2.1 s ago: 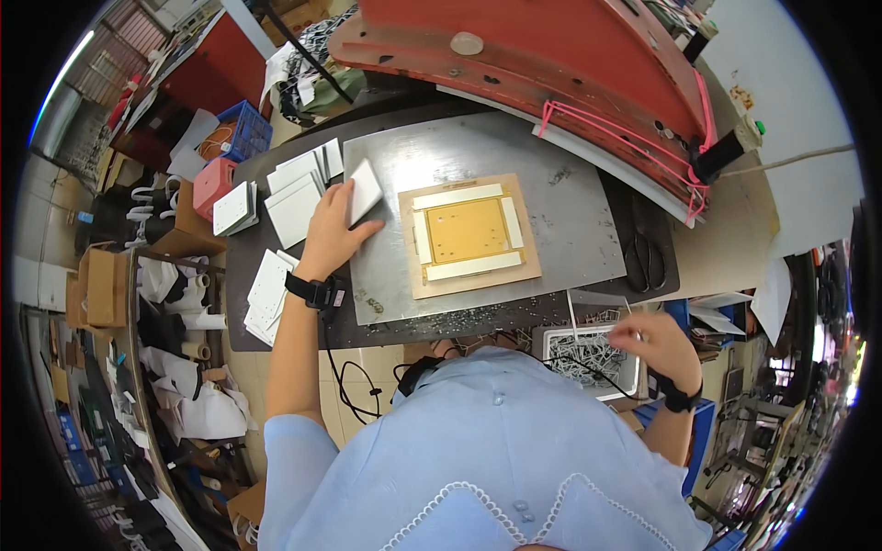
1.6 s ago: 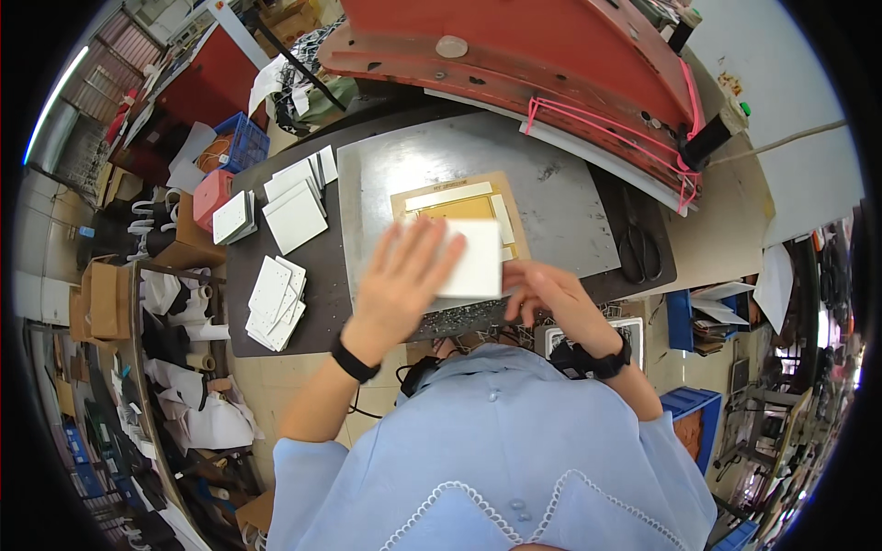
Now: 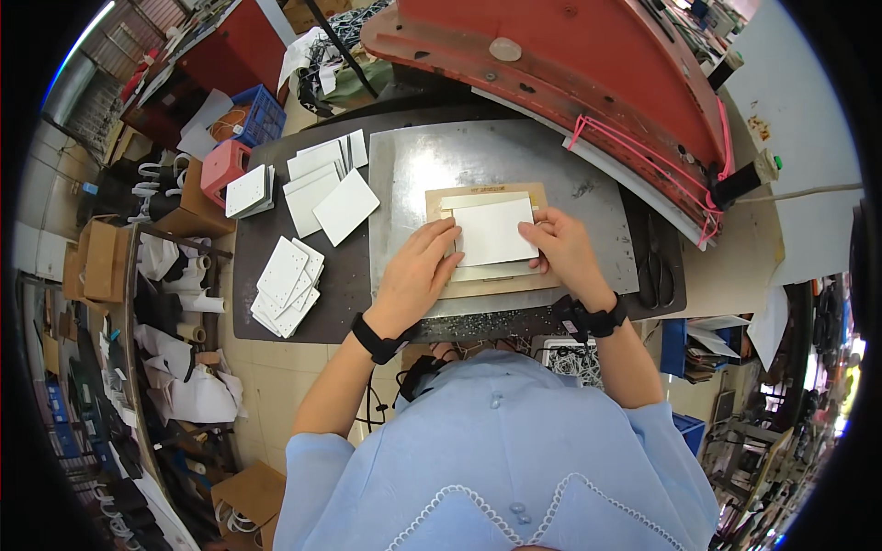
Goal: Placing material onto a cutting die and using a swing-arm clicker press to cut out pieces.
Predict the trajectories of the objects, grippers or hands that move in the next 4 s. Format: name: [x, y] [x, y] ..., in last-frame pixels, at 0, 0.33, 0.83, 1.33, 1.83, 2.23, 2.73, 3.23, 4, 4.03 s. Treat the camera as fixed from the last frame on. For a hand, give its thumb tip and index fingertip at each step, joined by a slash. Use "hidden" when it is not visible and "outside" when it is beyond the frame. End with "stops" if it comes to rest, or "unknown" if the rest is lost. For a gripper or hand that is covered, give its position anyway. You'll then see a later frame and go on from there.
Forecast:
red press swing arm: [579, 83] [579, 83] [579, 83] [579, 83] [579, 85] [573, 83] [559, 135] [520, 154] [509, 162] [508, 162]
left hand: [458, 257]/[457, 230] [465, 259]/[468, 226] [460, 262]/[461, 221] [458, 250]/[455, 211] [382, 255]/[381, 233] [483, 322]/[493, 307] [598, 380]/[608, 238] [284, 329]/[366, 284] [246, 370]/[352, 317] [240, 374]/[352, 317]
right hand: [523, 225]/[523, 227] [520, 235]/[528, 219] [520, 253]/[520, 224] [515, 246]/[517, 215] [743, 157]/[754, 153] [721, 183]/[738, 171] [780, 225]/[780, 198] [762, 199]/[729, 162] [762, 237]/[711, 200] [764, 234]/[712, 195]

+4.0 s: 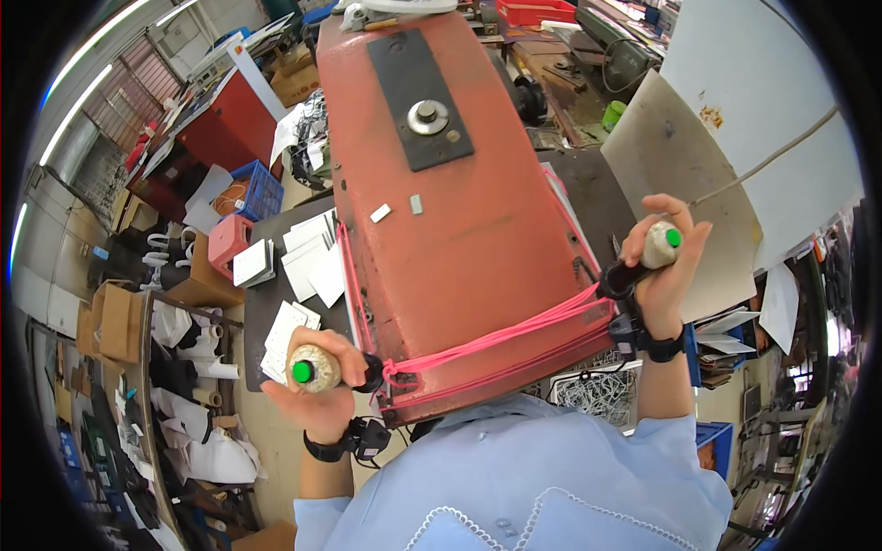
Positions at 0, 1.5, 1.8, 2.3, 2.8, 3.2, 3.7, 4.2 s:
red press swing arm: [449, 218] [518, 129] stops
white rectangular sheet: [459, 277] [459, 277] [457, 277] [454, 275] [455, 333] [423, 336] hidden hidden
thin white trim scrap: hidden hidden hidden hidden [479, 289] [517, 339] hidden hidden
left hand: [247, 387]/[334, 351] [435, 320]/[433, 289] [436, 321]/[434, 292] [437, 321]/[433, 292] [436, 332]/[434, 303] [422, 343]/[417, 333] [326, 419]/[322, 431] [398, 474]/[416, 476]
right hand: [707, 220]/[647, 202] [490, 300]/[498, 281] [493, 288]/[502, 275] [486, 267]/[490, 263] [510, 287]/[502, 284] [537, 290]/[533, 287] [623, 366]/[621, 343] [517, 368]/[507, 353]

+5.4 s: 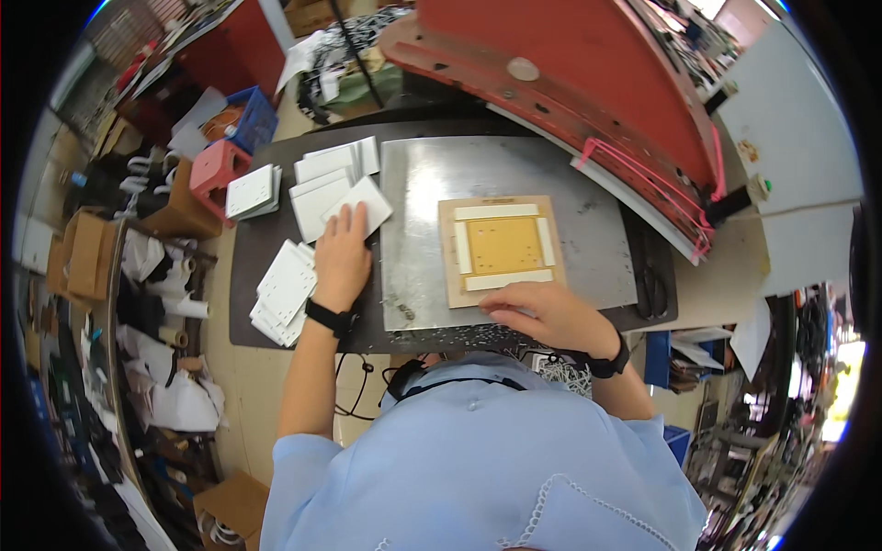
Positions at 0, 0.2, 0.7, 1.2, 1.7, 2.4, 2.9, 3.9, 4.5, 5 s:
wooden cutting die with yellow centre: [503, 247] [503, 247] [503, 247] [503, 247] [498, 249] [502, 351] [519, 352] [335, 263] [304, 270] [299, 269]
white rectangular sheet: [360, 208] [359, 199] [351, 208] [522, 295] [539, 234] [546, 357] [556, 386] [554, 281] [542, 242] [530, 206]
left hand: [360, 250]/[361, 208] [351, 241]/[356, 226] [361, 237]/[350, 206] [507, 330]/[533, 300] [452, 260]/[425, 233] [452, 377]/[428, 342] [456, 384]/[433, 350] [340, 334]/[354, 326] [329, 339]/[339, 341] [320, 339]/[329, 340]
right hand: [498, 317]/[490, 306] [518, 319]/[509, 312] [531, 313]/[520, 305] [552, 295]/[536, 294] [566, 242]/[564, 244] [574, 360]/[565, 357] [577, 374]/[568, 373] [577, 307]/[578, 296] [477, 352]/[440, 329] [546, 239]/[535, 211]

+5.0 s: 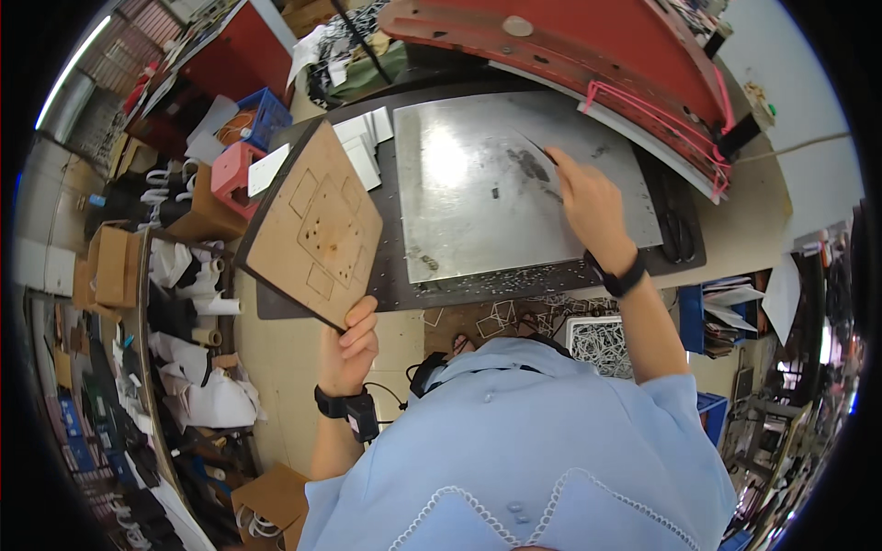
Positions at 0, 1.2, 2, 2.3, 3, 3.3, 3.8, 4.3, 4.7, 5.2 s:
red press swing arm: [586, 58] [586, 58] [586, 58] [586, 58] [586, 58] [586, 58] [576, 49] [582, 55] [577, 99] [520, 112]
wooden cutting die with yellow centre: [317, 227] [510, 191] [509, 194] [509, 194] [509, 194] [509, 194] [509, 194] [509, 194] [509, 194] hidden
white rectangular sheet: [539, 149] [635, 229] [517, 187] stops
left hand: [343, 298]/[352, 298] [461, 218]/[442, 193] [491, 226]/[486, 188] [488, 222]/[484, 187] [485, 220]/[477, 184] [484, 220]/[476, 185] [403, 220]/[390, 191] [491, 300]/[497, 285] [585, 324]/[593, 253] [261, 252]/[367, 201]
right hand: [559, 180]/[545, 153] [661, 222]/[656, 223] [544, 185]/[544, 181] [546, 195]/[551, 169] [537, 219]/[539, 189] [537, 217]/[541, 188] [723, 127]/[748, 125] [721, 137]/[740, 125] [752, 197]/[756, 169] [762, 164]/[722, 126]

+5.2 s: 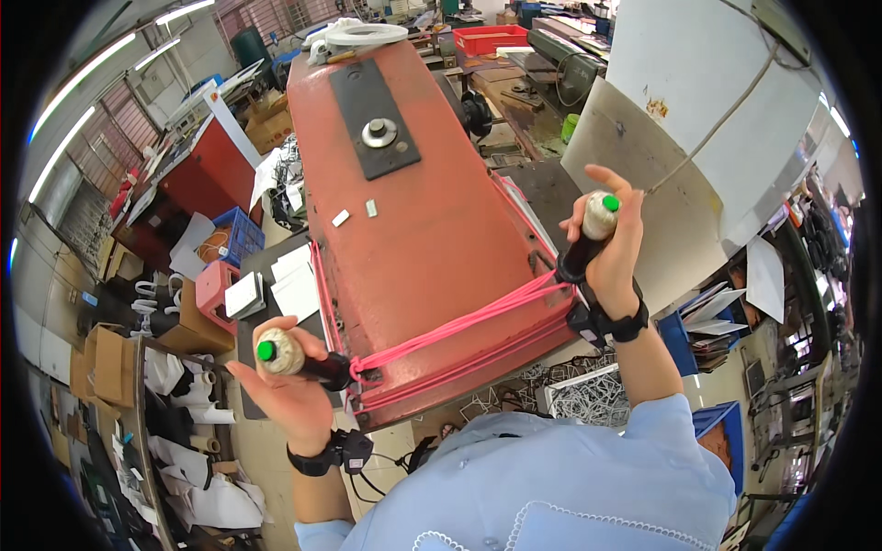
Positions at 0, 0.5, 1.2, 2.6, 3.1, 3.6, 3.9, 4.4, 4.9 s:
red press swing arm: [411, 227] [410, 237] [421, 235] [479, 147] stops
white rectangular sheet: [417, 293] [417, 293] [417, 293] [417, 293] [506, 268] [501, 290] [474, 334] [398, 349] [258, 384]
thin white trim scrap: hidden hidden hidden hidden hidden [502, 321] [482, 366] [427, 380] hidden
left hand: [227, 357]/[290, 322] [247, 355]/[279, 347] [298, 372]/[318, 342] [420, 342]/[406, 314] [421, 340]/[404, 314] [417, 323]/[411, 302] [428, 312]/[461, 318] [380, 352]/[386, 339] [257, 374]/[258, 366]
right hand: [629, 190]/[584, 173] [573, 230]/[553, 240] [575, 197]/[565, 187] [480, 298]/[477, 281] [514, 286]/[538, 259] [526, 281]/[526, 270] [501, 318]/[489, 306] [455, 354]/[447, 349] [597, 377]/[599, 369]

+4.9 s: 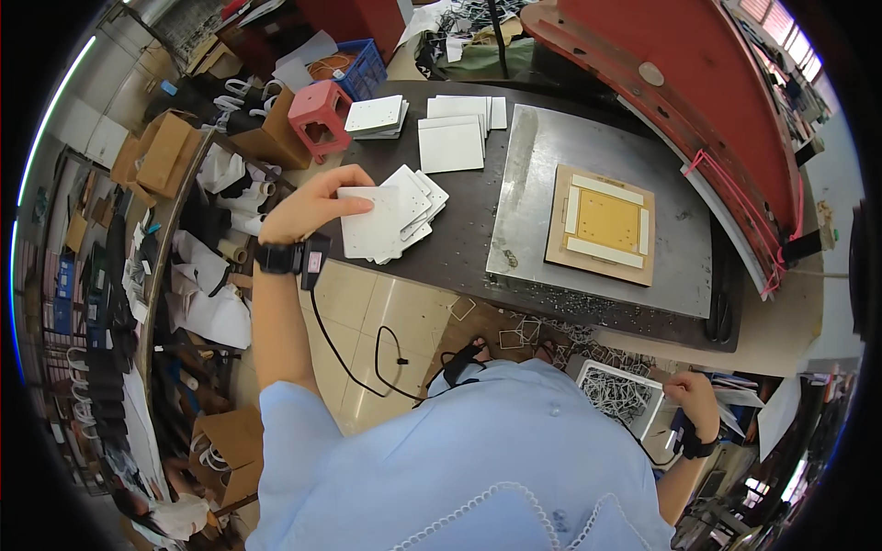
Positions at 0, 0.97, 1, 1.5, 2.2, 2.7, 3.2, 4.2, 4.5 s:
white rectangular sheet: [371, 222] [410, 205] stops
white rectangular sheet: hidden hidden hidden hidden [621, 247] [611, 224] [607, 221] stops
small stack of white sheets: [451, 145] [449, 147] [447, 146] [536, 194] [529, 195] [475, 157] stops
left hand: [370, 208]/[372, 198] [439, 152]/[419, 153] [438, 152]/[420, 155] [504, 173]/[504, 184] [510, 178]/[512, 170] [569, 235]/[574, 212] [574, 235]/[581, 212] [572, 234]/[579, 206] [569, 233]/[574, 203]
right hand: [668, 393]/[671, 386] [623, 322]/[623, 310] [622, 321]/[622, 309] [638, 270]/[630, 264] [649, 253]/[640, 265] [641, 232]/[636, 237] [634, 228]/[628, 233] [623, 250]/[629, 228] [619, 254]/[626, 229]

